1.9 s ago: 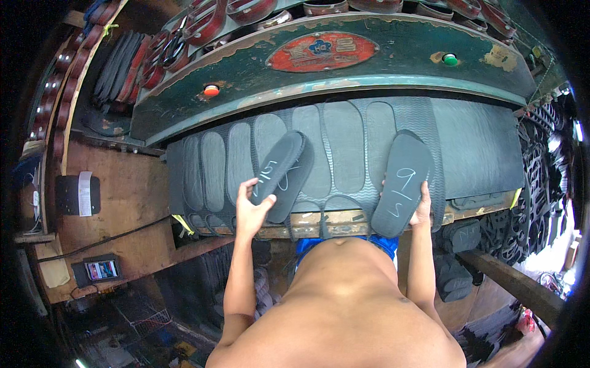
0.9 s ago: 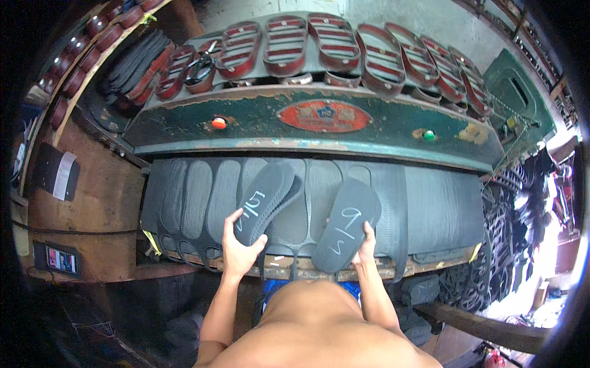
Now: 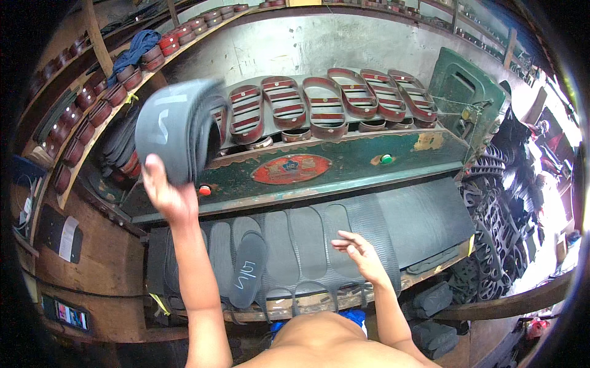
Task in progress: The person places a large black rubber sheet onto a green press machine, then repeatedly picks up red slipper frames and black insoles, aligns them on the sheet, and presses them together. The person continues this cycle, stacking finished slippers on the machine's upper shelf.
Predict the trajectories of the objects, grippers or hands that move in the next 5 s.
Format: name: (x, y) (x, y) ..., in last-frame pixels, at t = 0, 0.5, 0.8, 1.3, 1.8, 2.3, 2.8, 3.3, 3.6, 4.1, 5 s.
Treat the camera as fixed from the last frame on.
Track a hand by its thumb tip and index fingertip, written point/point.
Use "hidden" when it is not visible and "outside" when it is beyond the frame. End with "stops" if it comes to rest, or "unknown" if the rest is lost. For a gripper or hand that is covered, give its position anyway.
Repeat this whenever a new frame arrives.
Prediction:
stack of black soles marked S/9: (180, 129) (213, 117) stops
stack of black soles marked S/10: (247, 269) (247, 269) (247, 269) (247, 269) (247, 269) (247, 269) (247, 269) (247, 269) (247, 269) (242, 266) (325, 85)
red metal sole-shaped cutting die: (284, 101) (284, 101) (284, 101) (284, 101) (318, 142) (375, 228) (373, 229) (369, 227) (371, 225) (368, 221) (368, 221)
left hand: (150, 165)/(157, 145) (199, 123)/(198, 122) (270, 110)/(261, 97) (339, 100)/(313, 89) (332, 164)/(310, 148) (391, 267)/(383, 251) (362, 274)/(357, 244) (362, 272)/(359, 244) (354, 264)/(351, 242) (242, 281)/(220, 282) (321, 75)/(302, 81)
right hand: (347, 249)/(338, 233) (376, 278)/(379, 267) (378, 284)/(388, 271) (381, 284)/(398, 266) (379, 286)/(390, 269) (394, 278)/(395, 267) (388, 260)/(385, 226) (389, 258)/(382, 222) (391, 255)/(384, 221) (391, 244)/(387, 219) (409, 226)/(409, 208)

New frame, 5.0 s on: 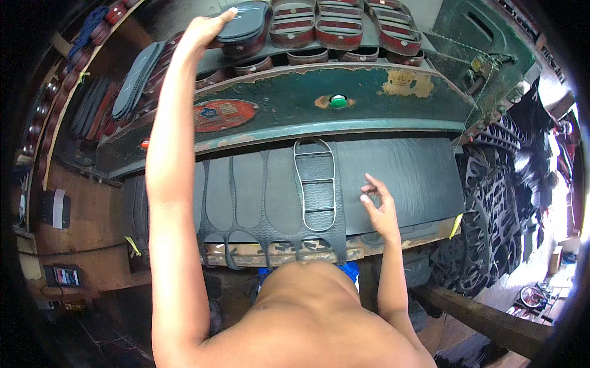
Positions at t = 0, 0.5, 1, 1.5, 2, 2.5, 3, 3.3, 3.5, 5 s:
stack of black soles marked S/10: (242, 22) (222, 46) stops
red metal sole-shaped cutting die: (315, 184) (315, 184) (315, 184) (315, 184) (315, 184) (315, 184) (315, 184) (315, 184) (315, 184) (315, 229)
large black rubber sheet with cutouts: (240, 198) (240, 198) (240, 198) (240, 198) (240, 198) (240, 198) (219, 225) (199, 226) (201, 226) (225, 248)
left hand: (239, 12)/(227, 22) (129, 129)/(135, 124) (125, 156)/(123, 160) (120, 179)/(114, 186) (118, 177)/(115, 185) (161, 223)/(162, 220) (195, 250)/(186, 240) (202, 247)/(189, 235) (204, 243)/(191, 232) (282, 261)/(279, 248)
right hand: (361, 198)/(364, 175) (355, 115)/(358, 94) (330, 89)/(346, 64) (323, 117)/(337, 93) (328, 117)/(341, 93) (328, 135)/(337, 109) (318, 244)/(344, 212) (327, 241)/(349, 211) (329, 237)/(349, 209) (316, 280)/(317, 246)

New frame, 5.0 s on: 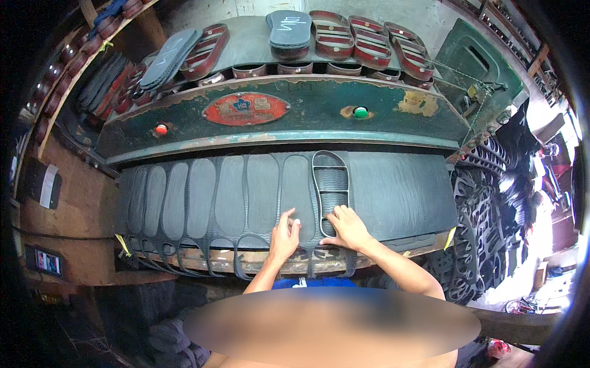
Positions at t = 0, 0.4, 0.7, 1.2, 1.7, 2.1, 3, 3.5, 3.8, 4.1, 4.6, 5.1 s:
stack of black soles marked S/10: (289, 29) (289, 29) (289, 29) (289, 29) (289, 29) (289, 29) (282, 26) (283, 24) outside (283, 23) (286, 12) (328, 212)
red metal sole-shaped cutting die: (332, 191) (366, 192) (350, 216) (428, 214) (418, 213) (407, 218) stops
black textured rubber sole: hidden (358, 193) (342, 218) (289, 198) (283, 209) (317, 230) (350, 221) (347, 222) (347, 222) stops
left hand: (295, 221)/(292, 210) (297, 229)/(299, 222) (335, 241)/(334, 221) (250, 226)/(248, 213) (267, 239)/(260, 233) (300, 252)/(301, 236) (296, 25)/(269, 23) (297, 33)/(264, 19) outside (310, 39)/(264, 22) (276, 20)/(259, 17) (328, 256)/(310, 213)
right hand: (322, 242)/(326, 211) (400, 186)/(377, 182) (363, 227)/(351, 224) (427, 238)/(436, 237) (396, 228)/(404, 227) (358, 232)/(348, 224) (351, 225)/(328, 219) (349, 223)/(328, 218) (351, 222)/(327, 218) (350, 221)/(327, 217) (352, 214)/(326, 211) (357, 233)/(312, 201)

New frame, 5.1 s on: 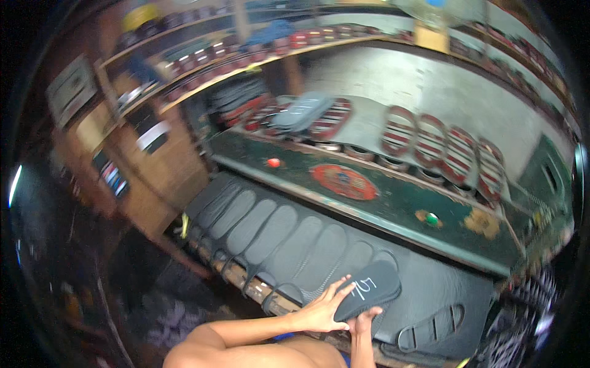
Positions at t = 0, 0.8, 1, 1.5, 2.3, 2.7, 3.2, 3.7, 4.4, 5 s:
stack of black soles marked S/10: (369, 288) (354, 281) (341, 284) (349, 279) (306, 109) stops
red metal sole-shaped cutting die: (431, 328) hidden hidden hidden (437, 329) (420, 315) (348, 158) (362, 125) (368, 123) (368, 123)
left hand: (347, 326)/(354, 282) (312, 295)/(314, 270) (307, 289)/(309, 271) (316, 289)/(316, 272) (287, 104)/(290, 108) (274, 115)/(277, 125) (225, 169)/(228, 153) (209, 204)/(212, 192) (215, 220)/(219, 209) (218, 204)/(210, 203)
right hand: (383, 314)/(361, 276) (380, 295)/(395, 267) (368, 296)/(380, 273) (367, 289)/(384, 269) (394, 343)/(421, 338) (389, 335)/(415, 320) (326, 211)/(339, 170) (349, 145)/(364, 119) (431, 163)/(437, 171) (378, 265)/(390, 272)

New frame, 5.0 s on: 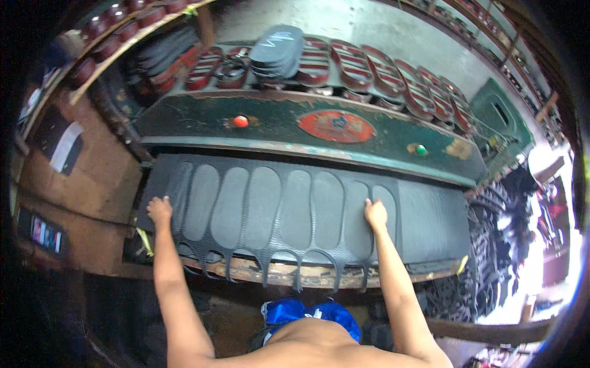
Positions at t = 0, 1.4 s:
large black rubber sheet with cutouts: (277, 216) (298, 233)
left hand: (166, 198)/(156, 201) (182, 254)/(172, 244)
right hand: (366, 200)/(377, 203) (395, 266)/(407, 262)

